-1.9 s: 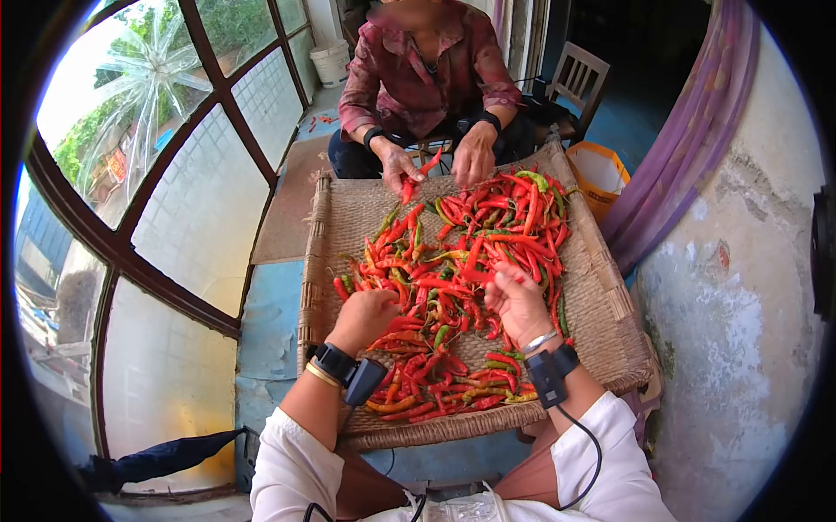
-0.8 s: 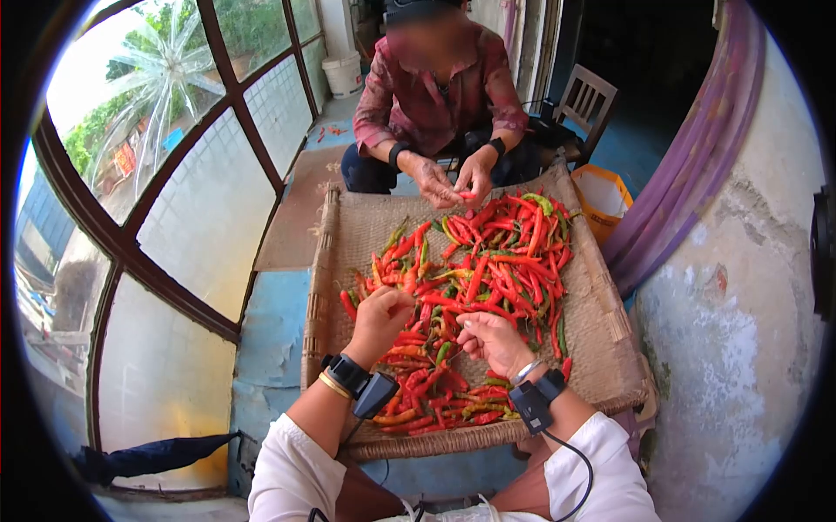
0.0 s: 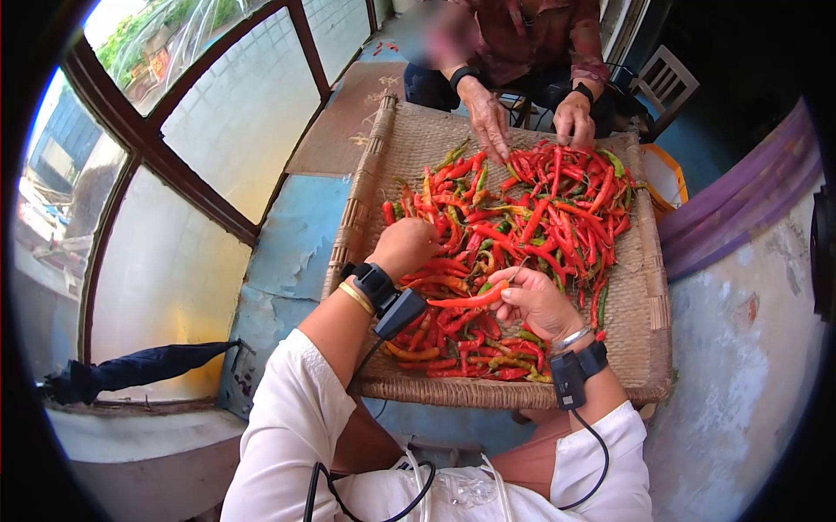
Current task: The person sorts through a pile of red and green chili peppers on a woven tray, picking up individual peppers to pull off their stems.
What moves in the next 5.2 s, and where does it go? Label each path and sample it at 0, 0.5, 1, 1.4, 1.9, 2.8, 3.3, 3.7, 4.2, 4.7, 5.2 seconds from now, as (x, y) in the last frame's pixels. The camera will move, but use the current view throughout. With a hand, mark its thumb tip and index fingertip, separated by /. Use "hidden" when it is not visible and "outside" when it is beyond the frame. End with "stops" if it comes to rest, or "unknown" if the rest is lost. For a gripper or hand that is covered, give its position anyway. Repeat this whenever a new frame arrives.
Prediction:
curved orange-red chili pepper: (470, 300) (473, 320) stops
red chili pepper: hidden (454, 257) (493, 282) (529, 231) hidden hidden hidden hidden hidden hidden hidden
red chili pepper: hidden hidden hidden hidden hidden (468, 226) (522, 276) (504, 319) (504, 319) (504, 319) hidden
orange-red chili pepper: hidden hidden hidden hidden hidden hidden hidden hidden (511, 271) (537, 248) hidden
left hand: (435, 250)/(432, 240) (441, 265)/(444, 252) (482, 284)/(487, 273) (465, 248)/(471, 242) (421, 242)/(416, 235) (468, 248)/(456, 177) (490, 271)/(500, 224) (455, 266)/(475, 246) (502, 259)/(508, 261) (463, 239)/(465, 233) (454, 267)/(457, 259)
right hand: (503, 289)/(492, 281) (508, 277)/(499, 278) (488, 299)/(488, 281) (547, 248)/(531, 255) (518, 277)/(513, 272) (516, 270)/(508, 265) (536, 256)/(528, 266) (510, 279)/(510, 276) (512, 277)/(518, 250) (542, 264)/(535, 270) (522, 298)/(522, 289)

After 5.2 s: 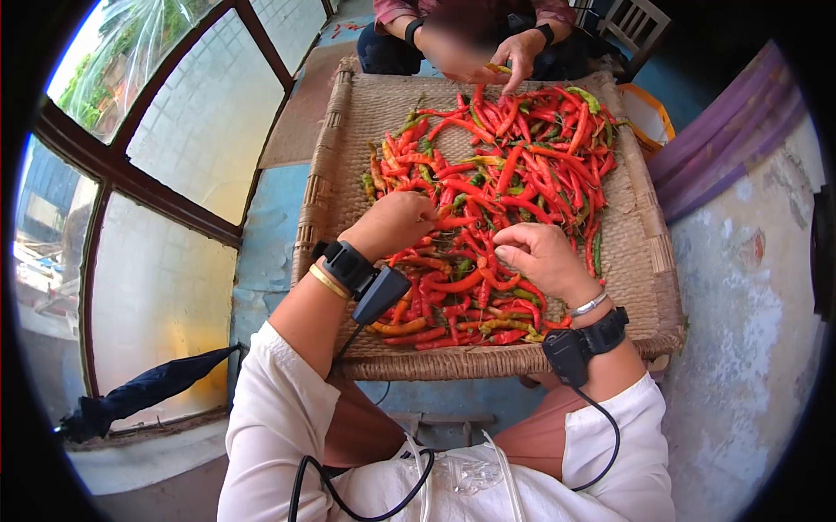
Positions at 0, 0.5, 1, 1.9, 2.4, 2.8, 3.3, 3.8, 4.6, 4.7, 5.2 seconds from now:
red chili pepper: (452, 222) (504, 221) (507, 270) (507, 270) (507, 270) (507, 270) (507, 270) (507, 270) (507, 270) (507, 270) hidden
red chili pepper: hidden hidden hidden (487, 247) (526, 209) (515, 230) (505, 242) hidden hidden hidden hidden
red chili pepper: hidden hidden hidden hidden hidden hidden hidden (483, 263) (498, 243) hidden hidden
left hand: (424, 229)/(428, 220) (449, 215)/(449, 209) (452, 237)/(458, 201) (476, 260)/(485, 244) (464, 237)/(477, 225) (447, 231)/(454, 219) (453, 231)/(459, 209) (479, 238)/(485, 223) (447, 219)/(447, 203) (451, 239)/(448, 227) (455, 234)/(454, 223)
right hand: (499, 251)/(500, 241) (545, 199)/(534, 207) (519, 216)/(510, 214) (497, 232)/(492, 241) (567, 190)/(558, 195) (541, 206)/(533, 210) (526, 235)/(529, 223) (476, 250)/(475, 245) (518, 230)/(527, 212) (507, 237)/(511, 221) (461, 197)/(470, 184)

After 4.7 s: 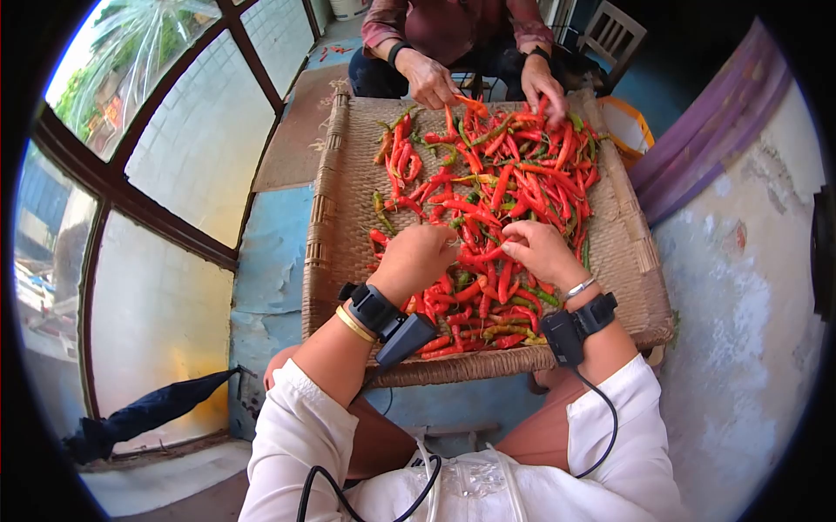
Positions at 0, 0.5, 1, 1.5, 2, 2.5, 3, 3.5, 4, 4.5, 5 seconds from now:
red chili pepper: hidden hidden (490, 225) (496, 245) (502, 250) hidden hidden hidden hidden hidden hidden
tapered red chili pepper: hidden hidden hidden hidden hidden hidden (477, 239) (404, 199) (383, 187) stops
red chili pepper: hidden hidden hidden hidden hidden hidden hidden hidden (480, 263) (454, 217) hidden
left hand: (456, 253)/(451, 242) (459, 248)/(457, 238) (488, 247)/(494, 236) (483, 267)/(484, 264) (464, 248)/(465, 242) (474, 256)/(475, 249) (482, 243)/(487, 247) (401, 185)/(387, 175) (481, 265)/(484, 245) (428, 209)/(437, 205) (449, 245)/(449, 231)
right hand: (505, 248)/(507, 234) (459, 215)/(466, 202) (485, 237)/(483, 235) (516, 220)/(513, 226) (532, 223)/(541, 201) (521, 219)/(524, 215) (484, 262)/(488, 258) (503, 255)/(506, 245) (503, 260)/(502, 255) (514, 249)/(513, 243) (492, 258)/(477, 244)

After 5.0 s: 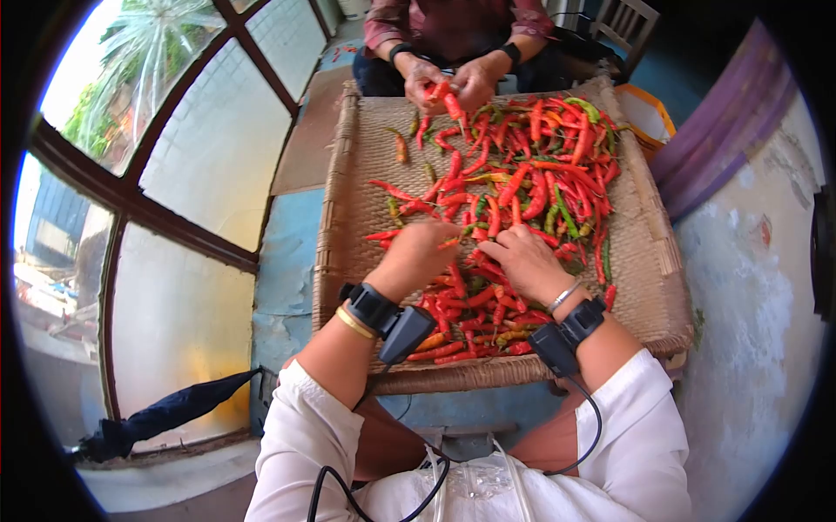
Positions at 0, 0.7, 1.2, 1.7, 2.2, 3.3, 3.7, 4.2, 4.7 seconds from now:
red chili pepper: hidden (485, 233) (501, 222) (451, 200) hidden hidden hidden hidden hidden
red chili pepper: hidden hidden hidden hidden hidden hidden (493, 233) (477, 218) hidden
left hand: (458, 250)/(459, 235) (469, 248)/(471, 214) (472, 235)/(479, 233) (436, 214)/(429, 195) (472, 231)/(466, 218) (464, 234)/(461, 220) (491, 259)/(493, 240) (472, 248)/(472, 249) (468, 236)/(469, 224)
right hand: (505, 262)/(489, 247) (504, 224)/(501, 228) (551, 195)/(536, 204) (520, 255)/(517, 249) (496, 268)/(486, 266) (532, 242)/(525, 215) (491, 244)/(490, 231) (576, 182)/(570, 186) (562, 222)/(568, 209)

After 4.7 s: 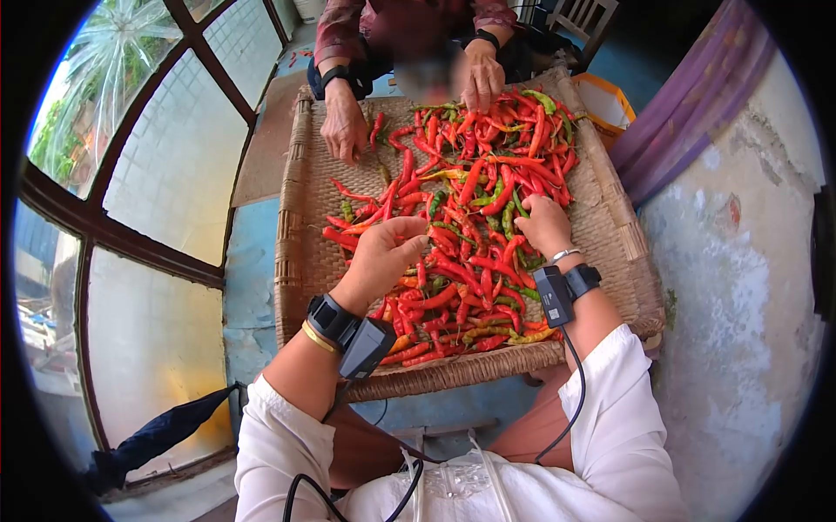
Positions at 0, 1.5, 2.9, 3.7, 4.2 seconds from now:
left hand: (423, 237)/(423, 224) (410, 238)/(370, 168) (415, 245)/(410, 220) (427, 258)/(432, 252) (412, 264)/(408, 251)
right hand: (521, 215)/(526, 201) (469, 241)/(480, 167) (455, 274)/(455, 242) (457, 254)/(458, 250) (460, 275)/(459, 264)

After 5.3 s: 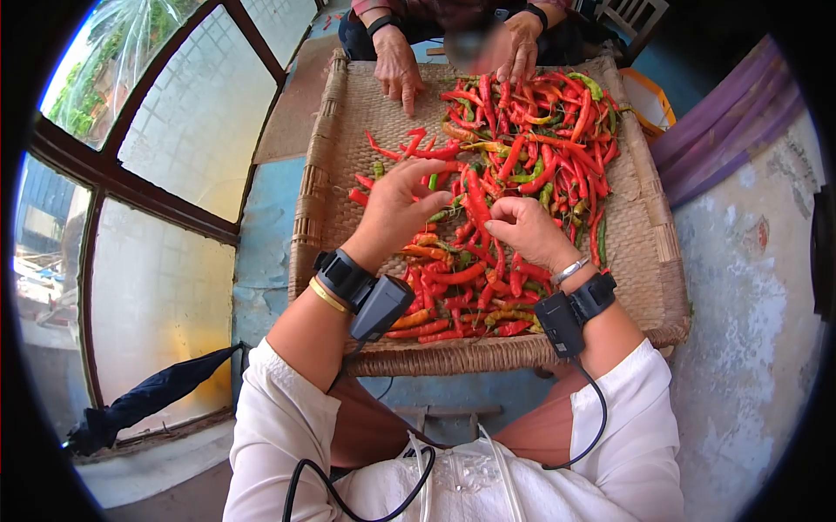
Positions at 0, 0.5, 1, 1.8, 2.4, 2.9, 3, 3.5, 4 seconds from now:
long red chili pepper: (477, 202) (431, 193) stops
red chili pepper: hidden hidden hidden hidden hidden hidden hidden (459, 224) (468, 203)
left hand: (446, 196)/(443, 164) (436, 190)/(425, 156) (434, 261)/(430, 251) (452, 209)/(447, 202) (440, 285)/(452, 271) (448, 285)/(443, 273) (453, 261)/(448, 247) (464, 235)/(468, 211) (462, 214)/(462, 213)
right hand: (488, 227)/(494, 229) (468, 279)/(468, 270) (484, 269)/(485, 261) (471, 233)/(467, 241) (471, 302)/(460, 284) (467, 279)/(457, 262) (465, 266)/(459, 249) (473, 235)/(474, 231) (497, 199)/(491, 207)

